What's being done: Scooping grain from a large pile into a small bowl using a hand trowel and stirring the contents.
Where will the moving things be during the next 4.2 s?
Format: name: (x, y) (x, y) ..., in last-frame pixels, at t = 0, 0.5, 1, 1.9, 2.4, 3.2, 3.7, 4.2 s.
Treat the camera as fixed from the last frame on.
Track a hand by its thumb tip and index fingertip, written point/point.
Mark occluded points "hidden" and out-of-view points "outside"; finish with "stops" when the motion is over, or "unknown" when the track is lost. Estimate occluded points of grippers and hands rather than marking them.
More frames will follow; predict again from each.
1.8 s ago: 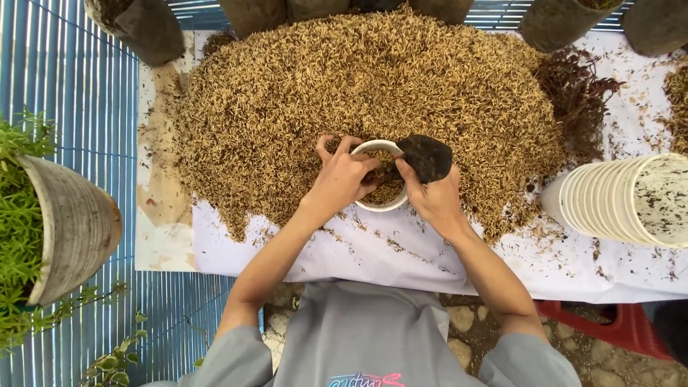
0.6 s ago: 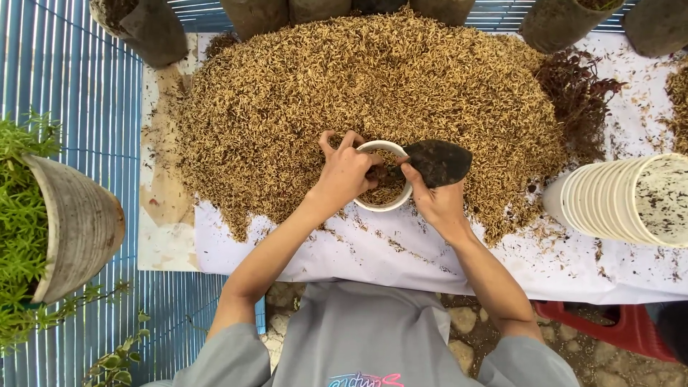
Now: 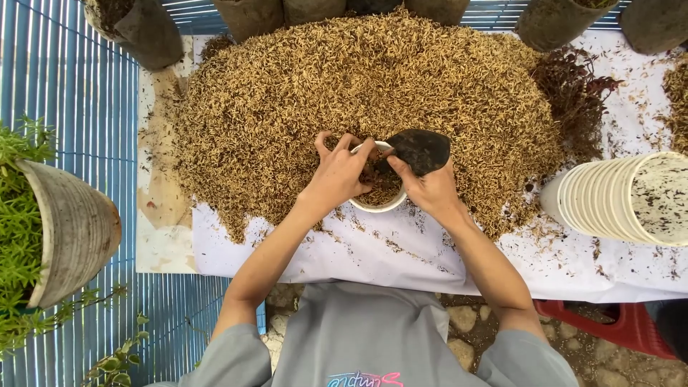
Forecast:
black hand trowel: (414, 154) (432, 150) (416, 133) (421, 59) (401, 80) (414, 99) (418, 111) (405, 91)
left hand: (367, 186)/(372, 151) (365, 186)/(372, 172) (364, 179)/(373, 164) (370, 182)/(374, 171) stops
right hand: (393, 152)/(387, 154) (407, 156)/(403, 160) (391, 137)/(387, 138) (452, 79)/(440, 68) (435, 81)/(437, 82) (431, 103)/(436, 111) (434, 119)/(440, 116) (419, 97)/(428, 99)

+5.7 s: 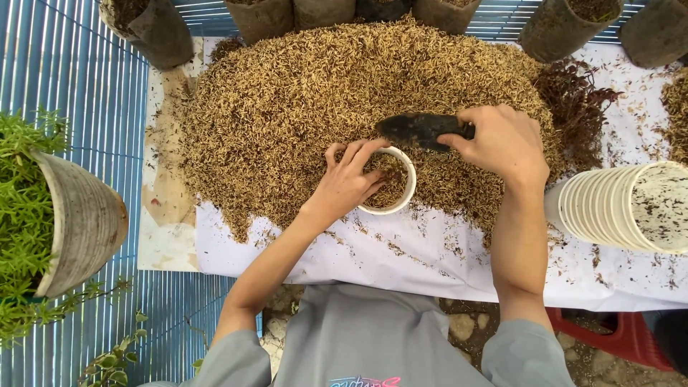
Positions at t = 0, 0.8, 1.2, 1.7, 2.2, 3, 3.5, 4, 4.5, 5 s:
black hand trowel: (426, 130) (443, 133) (438, 167) (439, 134) (426, 131) (428, 122) (419, 131) (451, 180) (429, 214) (416, 215)
left hand: (381, 183)/(379, 177) (374, 183)/(377, 179) (373, 182)/(377, 175) (373, 186)/(380, 178) (381, 191)/(372, 156) (377, 192)/(368, 188) (374, 192)/(370, 191) (368, 184)/(368, 181) stops
right hand: (449, 141)/(458, 147) (417, 143)/(406, 143) (420, 166)/(410, 163) (413, 142)/(403, 138) (401, 140)/(392, 138) (397, 134)/(387, 131) (396, 140)/(385, 138) (425, 175)/(414, 169) (402, 203)/(396, 198) (389, 203)/(387, 204)

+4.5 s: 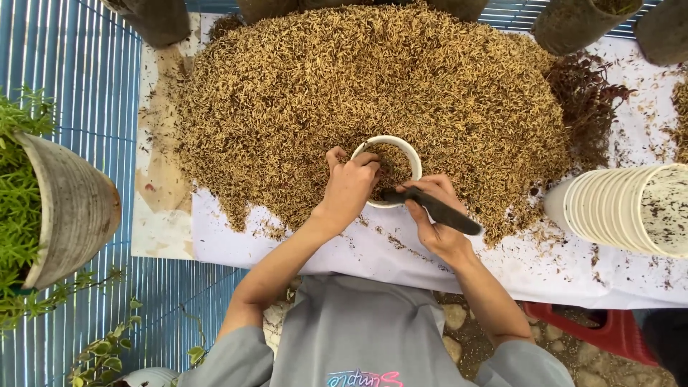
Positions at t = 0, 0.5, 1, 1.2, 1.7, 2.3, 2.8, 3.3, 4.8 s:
black hand trowel: (435, 210) (421, 210) (445, 162) (440, 147) (425, 130) (440, 166) (445, 169) (439, 131) (370, 184)
left hand: (377, 173)/(378, 170) (375, 174)/(375, 173) (375, 178)/(374, 174) (377, 178)/(377, 176) (376, 179)/(374, 177) (378, 177)/(377, 178) (377, 175)/(372, 174) (391, 198)/(375, 181) (333, 164)/(341, 153)
right hand: (407, 198)/(401, 192) (394, 197)/(392, 198) (419, 161)/(408, 161) (418, 149)/(404, 149) (402, 142)/(392, 140) (418, 165)/(411, 159) (421, 170)/(409, 168) (415, 139)/(401, 140) (364, 177)/(360, 176)

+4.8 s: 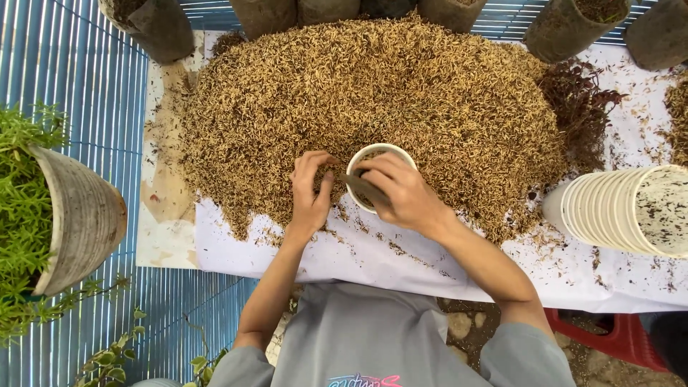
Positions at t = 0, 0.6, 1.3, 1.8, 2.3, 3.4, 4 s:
black hand trowel: (368, 190) (428, 205) (443, 167) (432, 140) (447, 135) (452, 133) (444, 132)
left hand: (332, 172)/(339, 161) (378, 180)/(379, 160) (378, 187)/(380, 173) (373, 190)/(382, 177) (366, 185)/(382, 178) (373, 177)/(384, 170) (375, 181)/(383, 169)
right hand: (361, 184)/(357, 183) (402, 201)/(400, 201) (419, 166)/(413, 162) (408, 149)/(401, 144) (411, 155)/(407, 143) (419, 150)/(417, 140) (413, 151)/(410, 146)

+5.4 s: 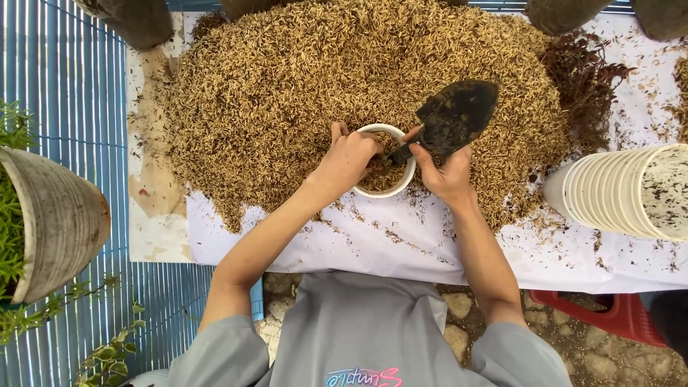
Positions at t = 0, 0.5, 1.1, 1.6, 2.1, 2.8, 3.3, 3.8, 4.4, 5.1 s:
black hand trowel: (450, 120) (434, 138) (437, 137) (418, 143) (431, 147) (396, 189) (440, 72) (394, 75) (447, 76) (414, 84)
left hand: (364, 173)/(377, 157) (372, 172)/(379, 153) (374, 174)/(379, 161) (368, 173)/(371, 163) (369, 164)/(370, 158) (371, 165)/(371, 156) (378, 166)/(374, 159) stops
right hand: (412, 140)/(408, 134) (403, 153)/(403, 149) (400, 142)/(395, 136) (388, 144)/(388, 133) (409, 155)/(407, 154) (371, 192)/(370, 183) (452, 109)/(468, 73) (410, 74)/(383, 79) (475, 74)/(487, 74) (434, 89)/(439, 98)

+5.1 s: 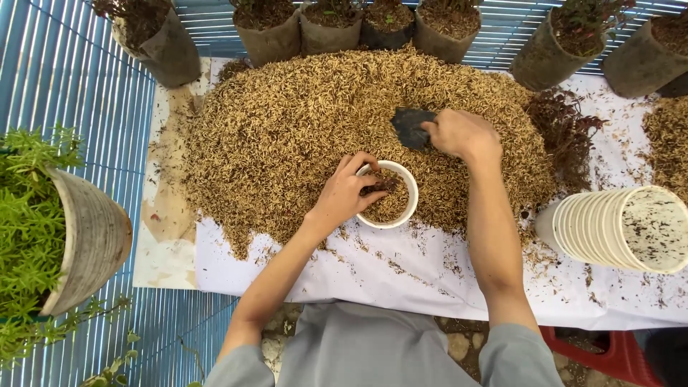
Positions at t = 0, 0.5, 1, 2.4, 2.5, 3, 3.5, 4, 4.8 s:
black hand trowel: (416, 127) (420, 122) (416, 161) (430, 166) (431, 170) (428, 160) (402, 155) (406, 157) (402, 162)
left hand: (384, 195)/(379, 184) (382, 194)/(377, 185) (381, 194)/(375, 189) (377, 199)/(380, 187) (377, 198)/(379, 190) (366, 198)/(369, 182) (375, 212)/(371, 191) (363, 198)/(353, 175) (357, 184)/(364, 163)
right hand: (434, 132)/(438, 140) (439, 124)/(439, 137) (441, 164)/(442, 168) (410, 178)/(408, 172) (410, 178)/(405, 174) (408, 167)/(402, 162) (384, 165)/(379, 160) (388, 161)/(383, 157) (381, 167)/(378, 162)

